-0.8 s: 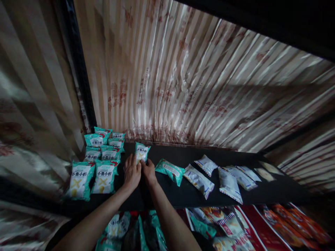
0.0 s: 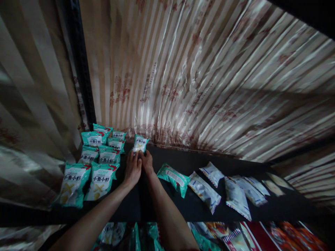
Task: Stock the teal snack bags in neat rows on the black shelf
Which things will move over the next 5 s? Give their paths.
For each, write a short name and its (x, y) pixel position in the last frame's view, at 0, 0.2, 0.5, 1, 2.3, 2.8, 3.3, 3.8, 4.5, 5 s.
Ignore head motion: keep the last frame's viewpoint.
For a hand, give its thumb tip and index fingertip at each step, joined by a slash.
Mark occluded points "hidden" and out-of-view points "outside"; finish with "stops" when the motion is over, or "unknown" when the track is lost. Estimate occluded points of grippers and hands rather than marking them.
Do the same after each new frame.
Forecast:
teal snack bag: (140, 144) (138, 144) (135, 143) (136, 143) (135, 143) (135, 143) (133, 145) stops
left hand: (139, 160)/(138, 153) (139, 159)/(137, 153) (137, 158)/(136, 152) (137, 158)/(136, 152) (137, 158)/(135, 152) (138, 160)/(136, 154) (138, 164)/(137, 159) (138, 195)/(140, 182) outside/(129, 249) outside
right hand: (141, 151)/(141, 150) (139, 150)/(139, 150) (137, 149)/(136, 149) (138, 149)/(138, 147) (137, 150)/(138, 147) (137, 152)/(139, 147) (138, 156)/(141, 150) (142, 176)/(140, 170) (127, 248)/(119, 242) unknown

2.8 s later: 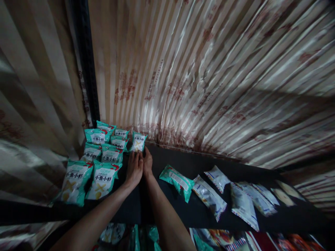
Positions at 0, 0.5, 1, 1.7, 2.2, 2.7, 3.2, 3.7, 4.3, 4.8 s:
left hand: (141, 160)/(139, 153) (141, 165)/(140, 158) (141, 197)/(143, 184) outside outside/(98, 250) outside outside outside/(105, 246) outside/(111, 242) outside/(114, 245)
right hand: (140, 152)/(143, 147) (141, 156)/(145, 150) (145, 178)/(143, 171) outside/(119, 245) unknown

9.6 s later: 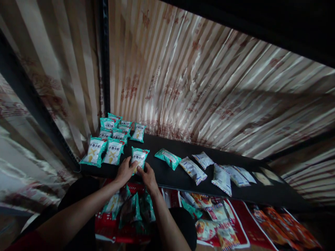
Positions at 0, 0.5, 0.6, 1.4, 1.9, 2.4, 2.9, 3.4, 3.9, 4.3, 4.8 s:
teal snack bag: (138, 159) (139, 151) (140, 150) (141, 141) (139, 136) (139, 135) (138, 135) (137, 134) (136, 134) (136, 134) (135, 137)
left hand: (136, 162)/(133, 157) (136, 155)/(134, 150) (136, 155)/(135, 149) (139, 154)/(138, 145) (139, 149)/(138, 142) (137, 147)/(137, 141) (137, 146)/(137, 140) (137, 146)/(136, 140) (137, 146)/(136, 139) (137, 146)/(136, 140) (136, 157)/(137, 150)
right hand: (139, 166)/(140, 161) (140, 158)/(140, 154) (140, 156)/(141, 152) (141, 146)/(141, 144) (139, 141)/(141, 138) (139, 140)/(141, 137) (138, 140)/(142, 137) (137, 138)/(140, 135) (137, 136)/(138, 134) (137, 139)/(141, 135) (139, 149)/(141, 145)

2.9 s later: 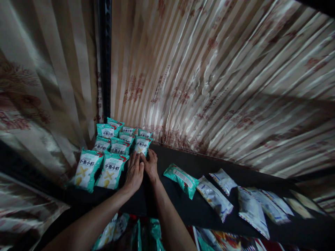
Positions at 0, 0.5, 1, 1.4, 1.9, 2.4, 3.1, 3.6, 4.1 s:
teal snack bag: (129, 245) (129, 245) (129, 245) (129, 245) (129, 245) (129, 245) (127, 242) (127, 237) (127, 239)
left hand: (141, 163)/(140, 154) (141, 162)/(139, 153) (141, 162)/(139, 153) (141, 163)/(140, 154) (140, 181)/(141, 168) (134, 228)/(141, 210) outside/(126, 247) outside/(127, 247) outside/(131, 246)
right hand: (142, 154)/(147, 149) (142, 151)/(145, 146) (141, 149)/(143, 145) (142, 153)/(146, 147) (143, 167)/(146, 161) (142, 207)/(138, 196) outside/(137, 239) outside/(132, 246) (131, 247)/outside

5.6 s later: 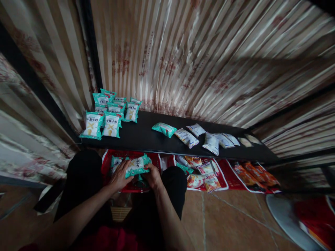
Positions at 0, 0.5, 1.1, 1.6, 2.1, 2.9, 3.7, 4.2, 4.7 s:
teal snack bag: (137, 167) (136, 167) (139, 167) (138, 168) (132, 167) stops
left hand: (130, 176)/(131, 161) (130, 177)/(129, 160) (131, 176)/(132, 162) (129, 176)/(133, 164) (129, 172)/(130, 162) (128, 168)/(128, 166) (129, 170)/(129, 163) stops

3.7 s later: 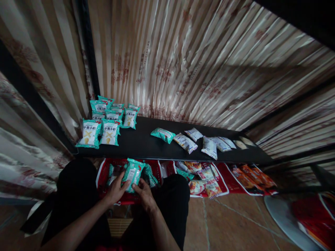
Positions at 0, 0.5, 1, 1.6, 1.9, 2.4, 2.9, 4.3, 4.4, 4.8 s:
teal snack bag: (132, 175) (131, 175) (133, 176) (135, 171) (134, 164) (136, 154) (142, 148) (132, 131) (131, 131) (134, 133)
left hand: (129, 180)/(128, 171) (127, 180)/(126, 169) (128, 182)/(128, 170) (127, 177)/(129, 167) (127, 170)/(129, 160) (130, 162)/(133, 151) (134, 152)/(137, 143) (134, 135)/(133, 134) stops
right hand: (133, 185)/(133, 178) (133, 185)/(131, 178) (136, 184)/(133, 177) (135, 176)/(135, 170) (137, 169)/(136, 166) (140, 157)/(137, 155) (144, 150)/(143, 149) (137, 139)/(133, 134) (138, 138)/(135, 134) (139, 136)/(139, 133)

